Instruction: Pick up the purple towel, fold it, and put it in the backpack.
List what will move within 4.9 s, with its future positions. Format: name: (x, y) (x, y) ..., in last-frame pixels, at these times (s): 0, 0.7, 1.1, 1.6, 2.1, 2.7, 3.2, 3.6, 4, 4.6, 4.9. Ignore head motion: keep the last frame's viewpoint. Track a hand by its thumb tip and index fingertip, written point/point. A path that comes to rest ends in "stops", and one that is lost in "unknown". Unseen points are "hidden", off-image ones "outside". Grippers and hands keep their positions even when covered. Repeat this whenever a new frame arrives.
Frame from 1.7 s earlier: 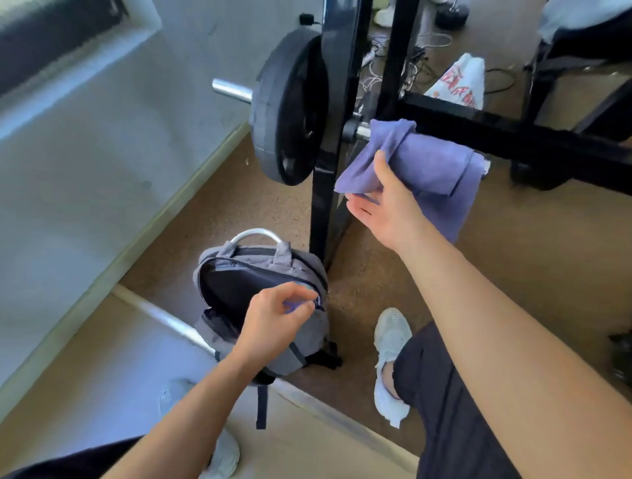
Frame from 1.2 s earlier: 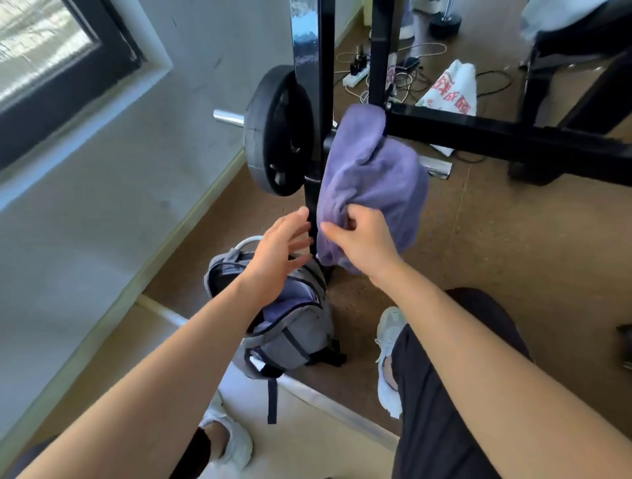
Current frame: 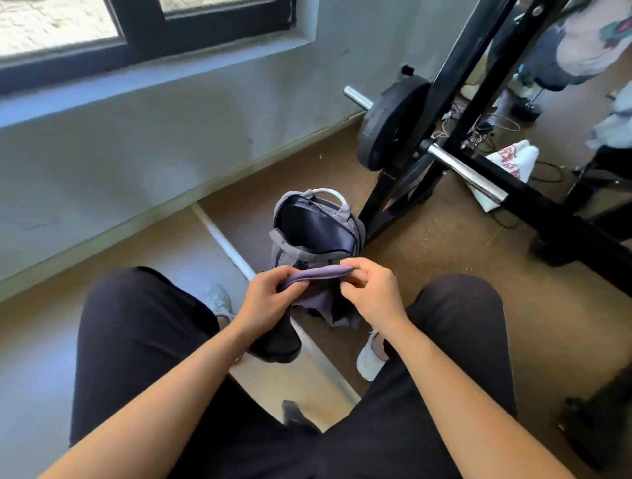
purple towel: (321, 281) (328, 267) (315, 277) (321, 288) (316, 297) (298, 312) (303, 319) (308, 323) (299, 318) (324, 296) (332, 288)
left hand: (305, 283)/(306, 286) (244, 262)/(256, 257) (213, 255)/(225, 244) (265, 265)/(257, 274) (306, 285)/(305, 286) (309, 280)/(316, 276) (310, 276)/(312, 272) (308, 276)/(318, 276) (314, 292)/(313, 289) (315, 308)/(315, 297) (304, 295)/(316, 289)
right hand: (344, 283)/(339, 266) (415, 245)/(406, 245) (399, 260)/(400, 265) (374, 261)/(376, 278) (335, 291)/(334, 269) (317, 287)/(314, 270) (314, 282)/(316, 281) (317, 277)/(323, 281) (316, 286)/(306, 277) (350, 252)/(340, 247) (358, 251)/(351, 246)

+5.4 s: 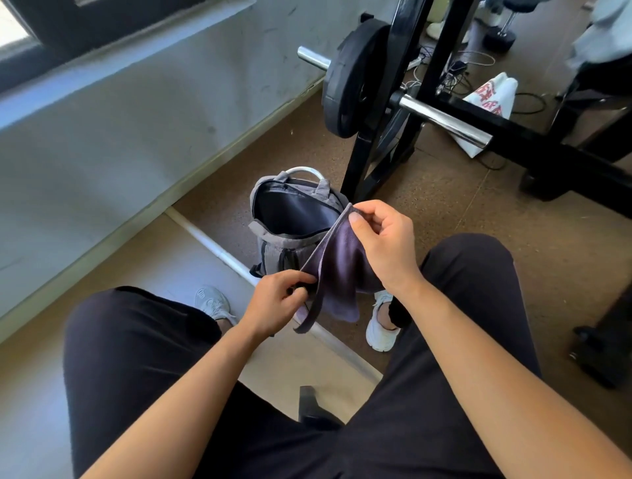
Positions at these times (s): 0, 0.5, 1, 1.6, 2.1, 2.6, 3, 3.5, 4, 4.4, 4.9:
purple towel: (339, 267) (349, 259) (356, 258) (302, 252) (304, 294) (297, 258) (311, 279) (299, 294) (304, 288) (299, 313) (323, 281)
left hand: (300, 289)/(316, 282) (308, 287)/(296, 304) (291, 279)/(285, 291) (218, 236)/(216, 231) (217, 251)/(220, 246) (215, 240)/(214, 246) (255, 253)/(246, 265) (301, 272)/(297, 275) (307, 277)/(299, 271) (297, 284)/(299, 269) (296, 295)/(303, 293)
right hand: (355, 215)/(350, 212) (380, 207)/(373, 206) (410, 203)/(403, 201) (386, 212)/(382, 208) (369, 248)/(366, 248) (377, 224)/(377, 225) (360, 233)/(363, 236) (306, 269)/(308, 265) (306, 274)/(306, 263) (311, 268)/(304, 264) (333, 244)/(326, 236)

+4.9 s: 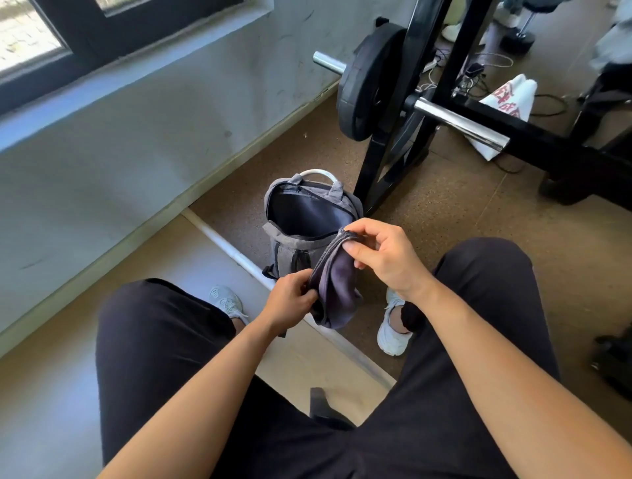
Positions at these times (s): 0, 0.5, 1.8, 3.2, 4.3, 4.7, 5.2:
purple towel: (336, 281) (356, 260) (338, 270) (318, 269) (308, 251) (311, 255) (315, 266)
left hand: (309, 295)/(315, 294) (298, 309)/(311, 309) (263, 245)/(280, 258) (286, 248)/(282, 237) (291, 258)/(293, 237) (287, 262)/(292, 234) (271, 257)/(285, 264)
right hand: (347, 245)/(340, 237) (400, 209)/(397, 204) (409, 221)/(406, 228) (338, 254)/(327, 240) (332, 256)/(326, 238) (342, 248)/(325, 223) (347, 251)/(338, 247)

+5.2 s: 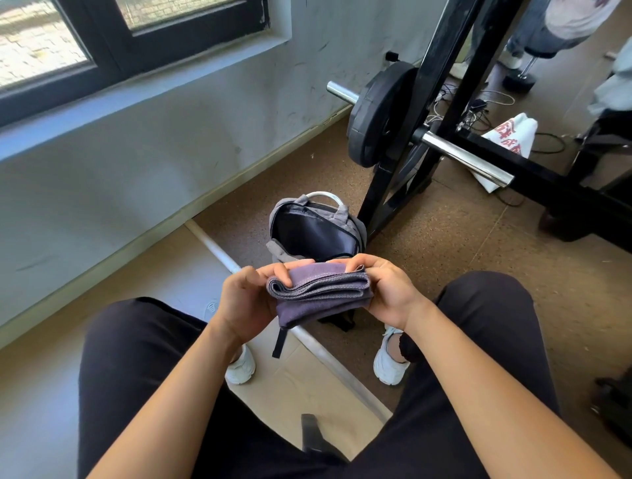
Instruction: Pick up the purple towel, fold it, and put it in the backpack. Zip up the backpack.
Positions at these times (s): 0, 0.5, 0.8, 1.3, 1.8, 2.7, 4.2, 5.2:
purple towel: (320, 291) (315, 290) (322, 280) (321, 279) (313, 225) (314, 265) (306, 234) hidden
gray backpack: (316, 242) (316, 242) (316, 242) (316, 242) (316, 242) (313, 243) (305, 222) (315, 229)
left hand: (277, 280)/(291, 288) (307, 296)/(290, 280) (310, 288)/(313, 276) (313, 287)/(319, 263) (303, 233)/(304, 216) (294, 260)/(306, 221) (265, 237)/(269, 236) (274, 238)/(275, 243)
right hand: (352, 278)/(345, 274) (330, 292)/(332, 272) (341, 279)/(345, 245) (330, 303)/(328, 282) (324, 236)/(321, 223) (333, 283)/(329, 265) (312, 254)/(309, 253) (337, 240)/(333, 238)

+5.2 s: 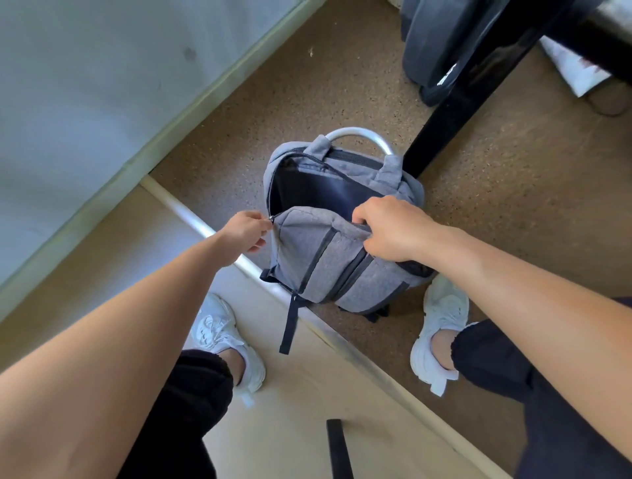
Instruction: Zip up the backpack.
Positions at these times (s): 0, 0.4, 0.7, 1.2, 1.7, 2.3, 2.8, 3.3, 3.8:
gray backpack: (338, 232) (343, 245) (348, 253) (332, 254) (328, 258) (329, 252) (342, 253) (341, 245) (332, 244)
left hand: (266, 223)/(269, 232) (259, 230)/(262, 248) (266, 241)/(264, 261) (259, 242)/(241, 253) (263, 275)/(256, 255) (257, 251)/(242, 248) (330, 244)/(323, 220) (330, 221)/(328, 219) (329, 224)/(326, 223)
right hand: (375, 237)/(368, 234) (353, 252)/(363, 255) (312, 267)/(319, 262) (261, 254)/(260, 247) (272, 251)/(265, 253) (330, 217)/(325, 217) (378, 226)/(375, 225) (421, 230)/(414, 220) (415, 265)/(409, 255)

